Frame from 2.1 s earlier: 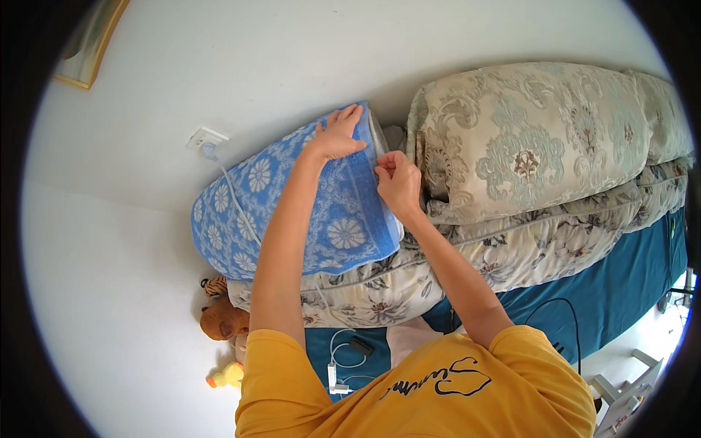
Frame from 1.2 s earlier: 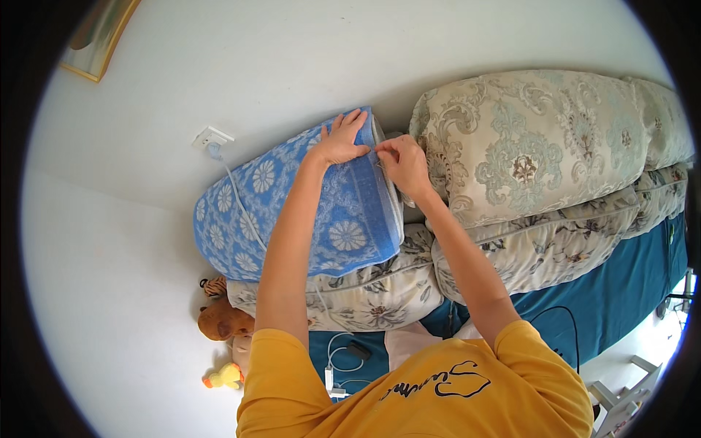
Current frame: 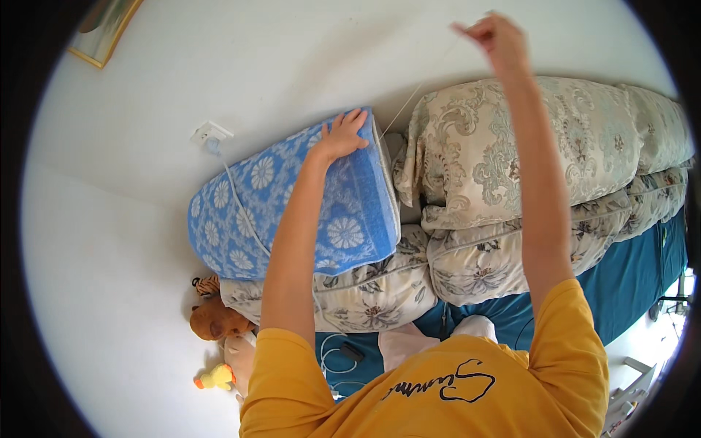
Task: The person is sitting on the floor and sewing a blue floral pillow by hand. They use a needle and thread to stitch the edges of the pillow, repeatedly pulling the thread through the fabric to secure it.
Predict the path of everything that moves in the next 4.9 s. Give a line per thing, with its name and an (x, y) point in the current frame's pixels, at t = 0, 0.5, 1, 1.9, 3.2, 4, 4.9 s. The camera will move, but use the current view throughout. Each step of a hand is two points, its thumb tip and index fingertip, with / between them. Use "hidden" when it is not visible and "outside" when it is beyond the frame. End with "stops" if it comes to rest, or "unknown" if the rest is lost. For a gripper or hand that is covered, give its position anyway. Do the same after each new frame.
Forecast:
sewing needle with thread: (473, 27) (422, 133) (383, 150) (382, 154) (374, 156) (374, 149) (374, 146)
left hand: (370, 142)/(367, 111) (367, 136)/(360, 110) (367, 127)/(362, 109) (366, 127)/(366, 125) (364, 128)/(357, 118) (367, 131)/(357, 117) (365, 135)/(359, 120)
right hand: (492, 20)/(486, 28) (438, 123)/(432, 120) (387, 150)/(386, 151) (384, 157)/(382, 159) (377, 157)/(379, 161) (376, 153)/(376, 157) (376, 151)/(378, 152)

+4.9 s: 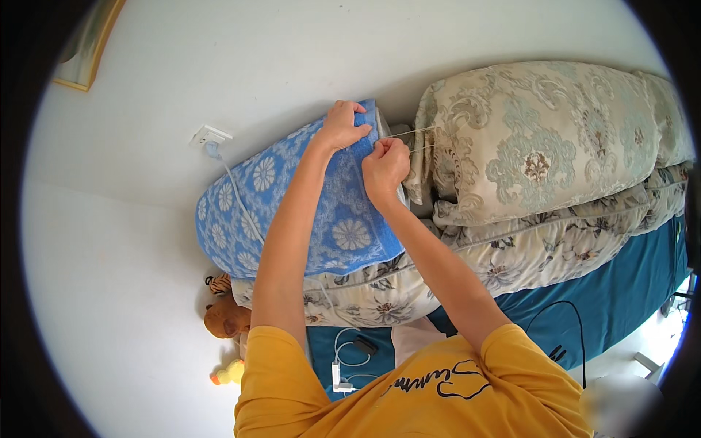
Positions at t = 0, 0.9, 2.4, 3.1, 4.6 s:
sewing needle with thread: (377, 141) (377, 147) (371, 123) (376, 82) (372, 131)
left hand: (367, 129)/(360, 113) (365, 131)/(360, 112) (370, 132)/(364, 109) (371, 134)/(364, 109) (369, 110)/(363, 107)
right hand: (378, 146)/(381, 147) (381, 151)/(383, 146) (374, 123)/(380, 125) (374, 85)/(377, 91) (373, 130)/(376, 136)

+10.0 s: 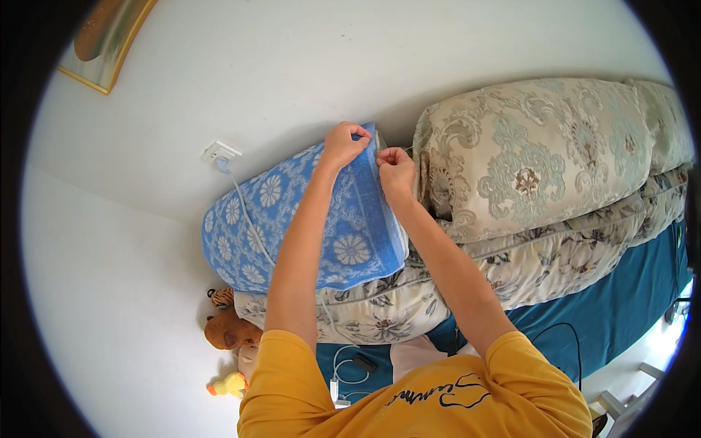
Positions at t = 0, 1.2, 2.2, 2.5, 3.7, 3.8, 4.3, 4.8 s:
sewing needle with thread: (378, 154) (370, 137) (390, 90) (483, 20) (471, 101) (474, 103) (454, 119) (391, 145)
left hand: (366, 141)/(365, 139) (371, 147)/(366, 136) (367, 149)/(363, 135) (370, 146)/(365, 134) (367, 134)/(359, 132) (366, 133)/(360, 132) (377, 128)/(366, 139) (378, 132)/(367, 140)
right hand: (379, 161)/(380, 157) (371, 141)/(381, 138) (392, 84)/(383, 98) (488, 18)/(484, 22) (474, 106)/(469, 103) (478, 105)/(475, 103) (457, 118)/(453, 117) (390, 147)/(393, 149)

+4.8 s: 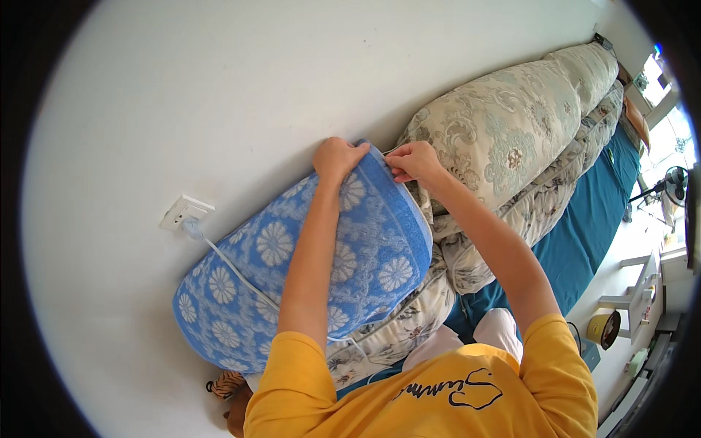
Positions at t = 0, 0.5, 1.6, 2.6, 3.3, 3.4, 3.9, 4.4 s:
left hand: (366, 148)/(351, 159) (363, 149)/(351, 158) (359, 149)/(361, 147) (361, 154)/(368, 149) stops

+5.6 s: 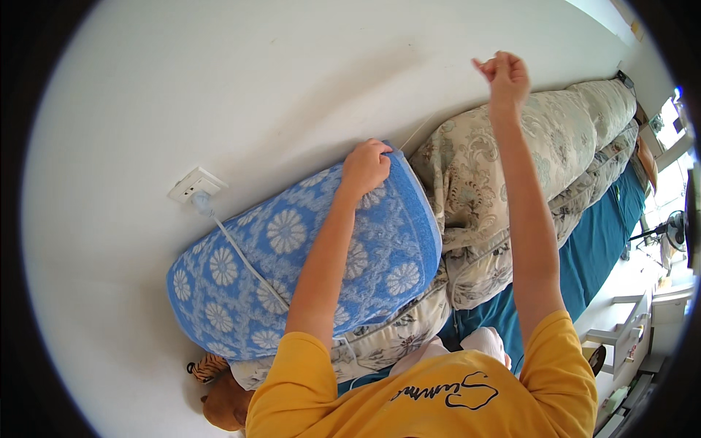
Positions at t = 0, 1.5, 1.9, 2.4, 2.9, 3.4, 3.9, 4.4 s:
sewing needle with thread: (495, 57) (398, 155) (388, 152) (395, 154) (395, 153) (396, 159) (393, 157) (385, 145)
right hand: (499, 54)/(495, 55) (405, 156)/(408, 158) (400, 151)/(403, 155) (400, 157)/(401, 160) (397, 155)/(403, 159) (397, 164)/(404, 169) (396, 159)/(399, 163) (384, 144)/(398, 147)

